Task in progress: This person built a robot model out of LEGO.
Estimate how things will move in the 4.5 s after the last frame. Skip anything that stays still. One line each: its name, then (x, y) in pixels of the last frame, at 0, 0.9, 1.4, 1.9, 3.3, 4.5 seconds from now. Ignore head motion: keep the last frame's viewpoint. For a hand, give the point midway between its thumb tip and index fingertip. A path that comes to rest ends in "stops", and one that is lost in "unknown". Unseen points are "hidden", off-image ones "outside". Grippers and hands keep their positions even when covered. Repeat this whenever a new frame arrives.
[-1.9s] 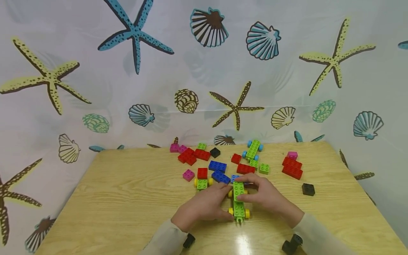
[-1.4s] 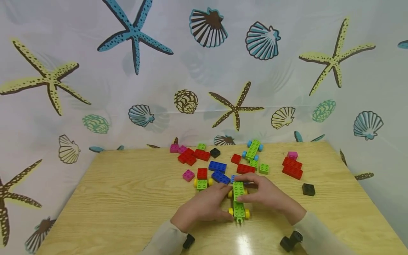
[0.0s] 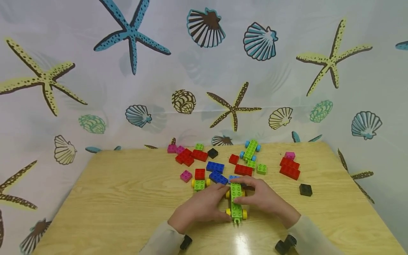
right hand: (218, 183) (219, 151) (216, 150) (216, 152) (215, 162) (219, 159)

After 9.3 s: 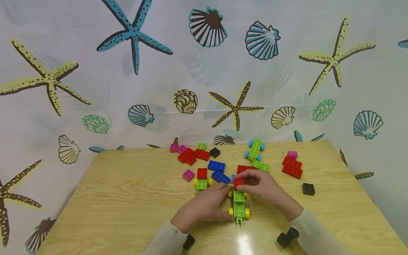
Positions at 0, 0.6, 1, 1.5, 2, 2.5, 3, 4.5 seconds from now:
green LEGO car with yellow wheels: (238, 202) (238, 202) (238, 202) (238, 202) (239, 202) (239, 202) (235, 203) (222, 191)
small square red LEGO brick: (238, 183) (238, 183) (239, 184) (239, 184) (239, 184) (239, 184) (235, 184) (221, 173)
green LEGO car with yellow wheels and red top: (201, 184) (201, 184) (201, 184) (201, 184) (201, 184) (201, 184) (201, 184) (193, 180)
dark blue LEGO brick: (221, 177) (221, 177) (221, 177) (221, 177) (221, 177) (221, 177) (221, 177) (210, 172)
left hand: (221, 195) (221, 195) (221, 195) (221, 195) (221, 194) (221, 195) (219, 195) (205, 188)
right hand: (222, 176) (222, 177) (225, 179) (228, 187) (227, 189) (227, 191) (224, 192) (228, 178)

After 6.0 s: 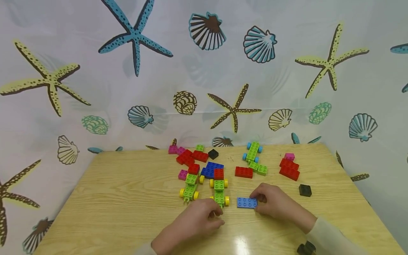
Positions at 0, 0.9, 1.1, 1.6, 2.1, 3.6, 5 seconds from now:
light blue flat LEGO plate: (247, 203) (238, 218) stops
right hand: (236, 196) (230, 210) (229, 211) (229, 211) (229, 210) (266, 163) (277, 171)

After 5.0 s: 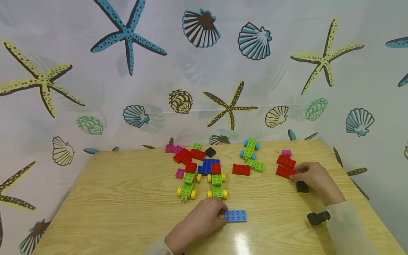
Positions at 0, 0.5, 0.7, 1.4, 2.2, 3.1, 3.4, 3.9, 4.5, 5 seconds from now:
long red LEGO brick: (286, 172) (284, 174) (284, 174) (273, 175) (246, 208) (247, 212) stops
right hand: (274, 168) (271, 170) (270, 170) (257, 170) (234, 200) (233, 205) (233, 206) (233, 207) (233, 208) (231, 206)

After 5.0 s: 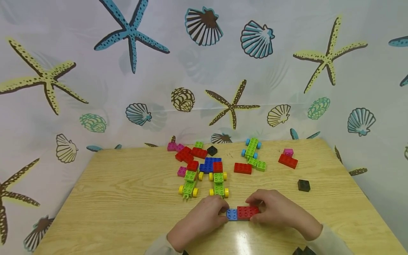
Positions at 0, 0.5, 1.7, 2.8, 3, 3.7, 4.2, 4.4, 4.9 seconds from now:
left hand: (216, 206) (216, 207) (217, 207) (173, 159) (170, 155) (174, 151) (173, 154) stops
right hand: (232, 204) (224, 203) stops

